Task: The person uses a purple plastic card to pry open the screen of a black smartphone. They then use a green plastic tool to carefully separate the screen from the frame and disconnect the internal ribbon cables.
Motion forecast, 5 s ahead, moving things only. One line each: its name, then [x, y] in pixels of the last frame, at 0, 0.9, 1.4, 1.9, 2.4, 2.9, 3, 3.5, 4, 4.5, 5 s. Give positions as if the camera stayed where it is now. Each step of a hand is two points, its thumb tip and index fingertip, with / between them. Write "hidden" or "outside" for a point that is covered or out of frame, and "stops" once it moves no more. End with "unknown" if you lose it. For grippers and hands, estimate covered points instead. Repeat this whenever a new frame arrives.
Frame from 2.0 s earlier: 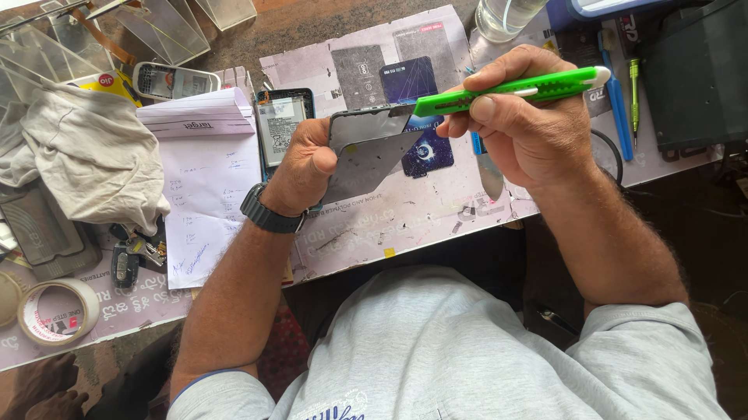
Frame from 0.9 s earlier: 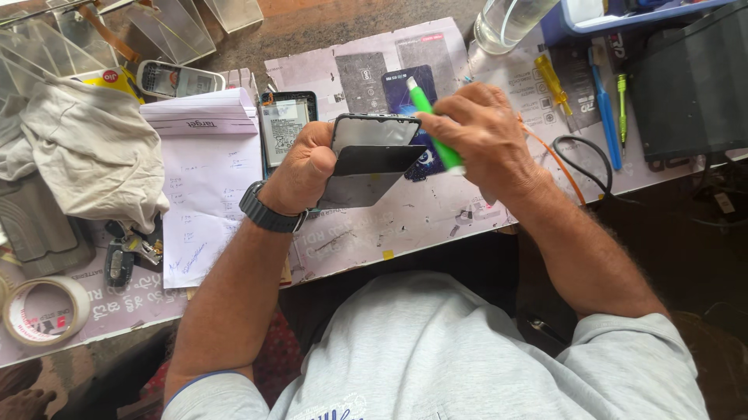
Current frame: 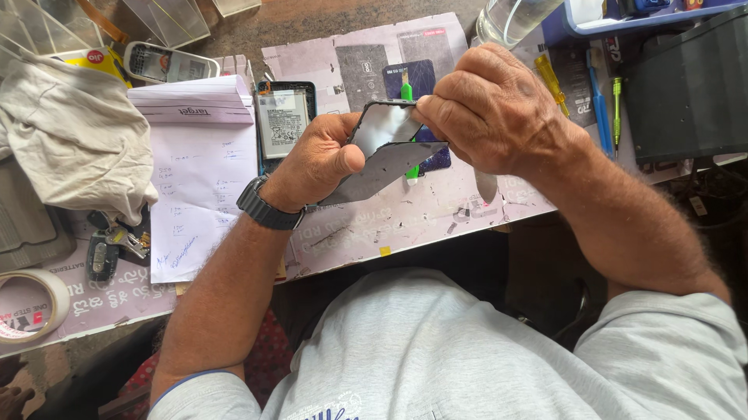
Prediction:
black smartphone: [380, 152] [356, 133] [351, 144] [312, 128] [330, 123] [333, 132] [341, 132] [353, 142] [353, 141] [318, 146] [343, 201]
green utility knife: [410, 131] [410, 131] [410, 131] [409, 123] [477, 121] [449, 132] [447, 130] [427, 115] [452, 130] [436, 142] [441, 150]
left hand: [357, 161]/[389, 145] [315, 133]/[365, 111] [299, 144]/[375, 121] [234, 91]/[349, 96] [259, 96]/[359, 94] [267, 101]/[360, 98] [274, 100]/[362, 99] [308, 111]/[377, 109] [334, 155]/[383, 128] [271, 167]/[362, 134] [315, 258]/[372, 168]
right hand: [412, 117]/[420, 103] [494, 62]/[498, 72] [434, 104]/[445, 78] [415, 135]/[408, 115] [443, 130]/[437, 111] [428, 124]/[419, 103] [428, 122]/[421, 100] [396, 133]/[408, 105] [444, 155]/[441, 129] [434, 184]/[432, 141] [444, 189]/[440, 147]

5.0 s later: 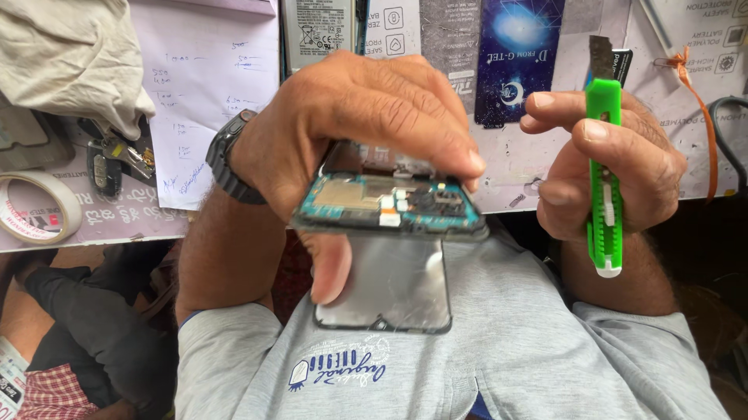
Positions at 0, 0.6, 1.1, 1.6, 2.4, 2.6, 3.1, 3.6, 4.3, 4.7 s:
black smartphone: [386, 222] [295, 61] [288, 41] [298, 16] [286, 37] [297, 39] [341, 65] [379, 90] [400, 113] [403, 116]
green utility knife: [604, 173] [531, 227] [517, 226] [493, 226] [514, 224] [517, 223] [553, 204] [599, 204] [627, 198] [608, 219]
left hand: [328, 303]/[451, 172] [150, 145]/[358, 16] [122, 113]/outside [118, 90]/outside [77, 63]/outside [96, 74]/outside [105, 25]/[410, 38] [185, 97]/[468, 52] [314, 141]/[469, 83] [301, 148]/[465, 89]
right hand: [563, 202]/[594, 123] [492, 219]/[484, 157] [477, 194]/[471, 160] [460, 183]/[457, 159] [465, 188]/[471, 165] [469, 187]/[481, 174] [483, 175]/[525, 161] [528, 185]/[575, 162] [550, 177]/[614, 155] [532, 202]/[591, 175]

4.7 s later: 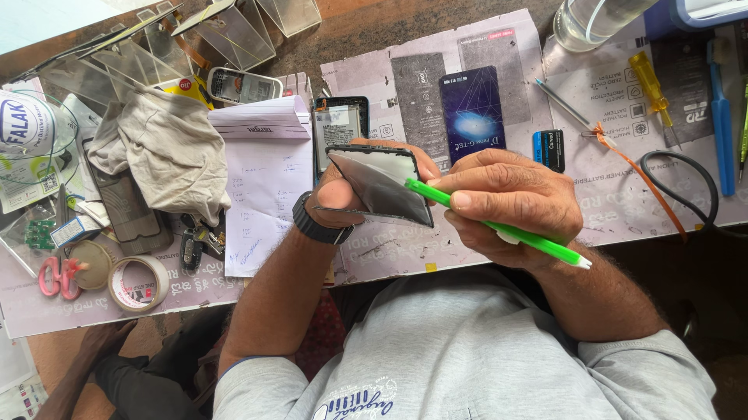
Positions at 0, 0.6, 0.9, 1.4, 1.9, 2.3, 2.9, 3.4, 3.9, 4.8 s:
black smartphone: [381, 184] [386, 185] [389, 188] [376, 183] [381, 186] [373, 199] [394, 228] [394, 223] [355, 185] [400, 167]
green utility knife: [496, 224] [503, 230] [510, 227] [503, 217] [535, 211] [507, 240] [484, 245] [479, 239] [463, 255] [478, 215]
left hand: [326, 195]/[422, 173] [328, 176]/[419, 162] [315, 137]/[421, 165] [293, 159]/[417, 173] [348, 192]/[427, 177] [327, 215]/[418, 175] [356, 284]/[414, 170] [342, 252]/[417, 148] [312, 199]/[406, 139] [355, 167]/[412, 138]
right hand: [448, 217]/[455, 190] [448, 229]/[458, 203] [457, 225]/[465, 203] [460, 225]/[460, 200] [482, 216]/[486, 193] [465, 275]/[469, 238] [444, 248]/[470, 243] [443, 258]/[469, 239] [437, 244]/[437, 215] [440, 172]/[429, 165]

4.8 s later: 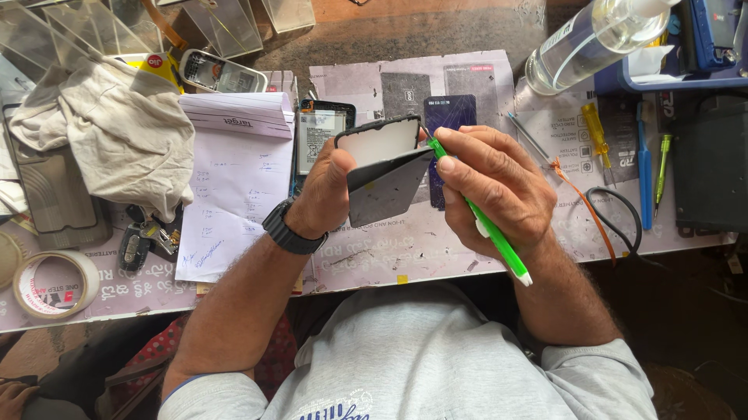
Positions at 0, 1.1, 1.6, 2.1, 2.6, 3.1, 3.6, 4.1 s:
black smartphone: [383, 167] [386, 176] [389, 180] [393, 182] [391, 186] [398, 184] [396, 182] [393, 197]
green utility knife: [478, 210] [513, 171] [514, 169] [555, 158] [478, 203] [477, 197] [481, 202] [464, 228]
left hand: [346, 160]/[391, 142] [322, 149]/[414, 151] [327, 141]/[421, 155] [351, 157]/[392, 159] [376, 188]/[424, 174] [355, 191]/[424, 184] [368, 186]/[423, 179] [401, 209]/[419, 166]
right hand: [438, 170]/[441, 159] [476, 171]/[472, 152] [487, 181]/[475, 162] [530, 180]/[515, 144] [401, 209]/[450, 196] [408, 215]/[452, 190] [418, 222]/[463, 197] [409, 239]/[445, 226]

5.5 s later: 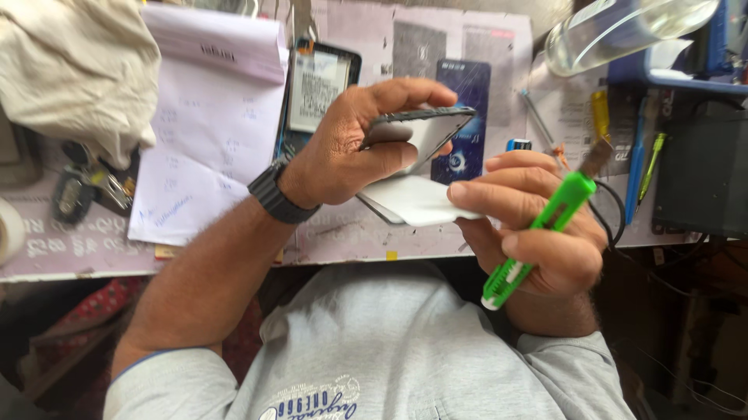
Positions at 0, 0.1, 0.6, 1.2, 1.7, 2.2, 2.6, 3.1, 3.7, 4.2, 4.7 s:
black smartphone: [418, 157] [414, 148] [422, 152] [419, 154] [414, 164] [417, 170] [385, 144] [405, 138] [404, 143] [381, 125] [377, 131]
green utility knife: [541, 237] [545, 229] [556, 231] [502, 218] [501, 263] [503, 262] [490, 180] [488, 135] [490, 126] [505, 150] [499, 152]
left hand: [407, 154]/[444, 106] [412, 150]/[447, 109] [412, 146]/[438, 127] [406, 156]/[442, 103] [414, 216]/[423, 93] [414, 214]/[428, 100] [395, 132]/[425, 105] [386, 84]/[428, 87] [398, 88]/[436, 99] [337, 43]/[406, 74] [324, 35]/[404, 83]
right hand: [447, 217]/[518, 228] [450, 210]/[528, 219] [469, 205]/[538, 217] [418, 216]/[475, 219] [434, 248]/[476, 264] [429, 244]/[467, 262] [404, 172]/[445, 183] [417, 134]/[480, 109] [407, 129]/[482, 93] [511, 142]/[490, 140] [420, 136]/[427, 106]

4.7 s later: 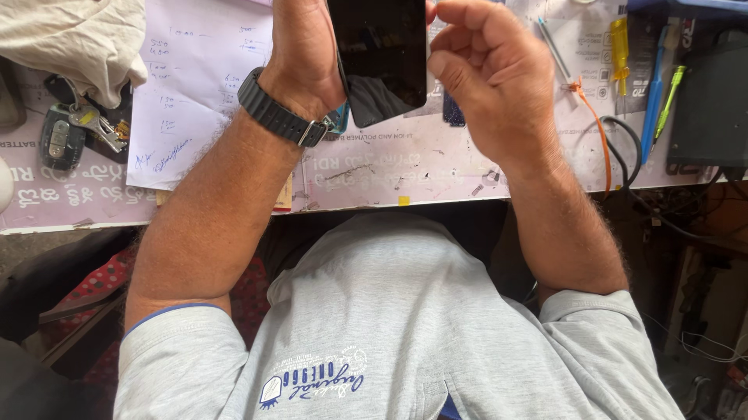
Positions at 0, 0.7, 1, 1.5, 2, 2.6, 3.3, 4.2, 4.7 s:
black smartphone: [381, 56] [381, 48] [394, 25] [404, 6] outside outside [389, 23] [371, 15] [389, 20]
green utility knife: [513, 80] [505, 78] [505, 78] [505, 78] [505, 78] [505, 78] [505, 78] [505, 78] [518, 39]
left hand: outside outside outside outside outside outside [335, 10]/outside outside [384, 25]/outside
right hand: [429, 56]/[436, 18] [415, 98]/[395, 60] [416, 97]/[403, 59] [431, 77]/[424, 52] [433, 43]/[452, 18] [390, 107]/[449, 40] [420, 144]/[465, 79] [483, 90]/[498, 77] [502, 64]/[507, 65]

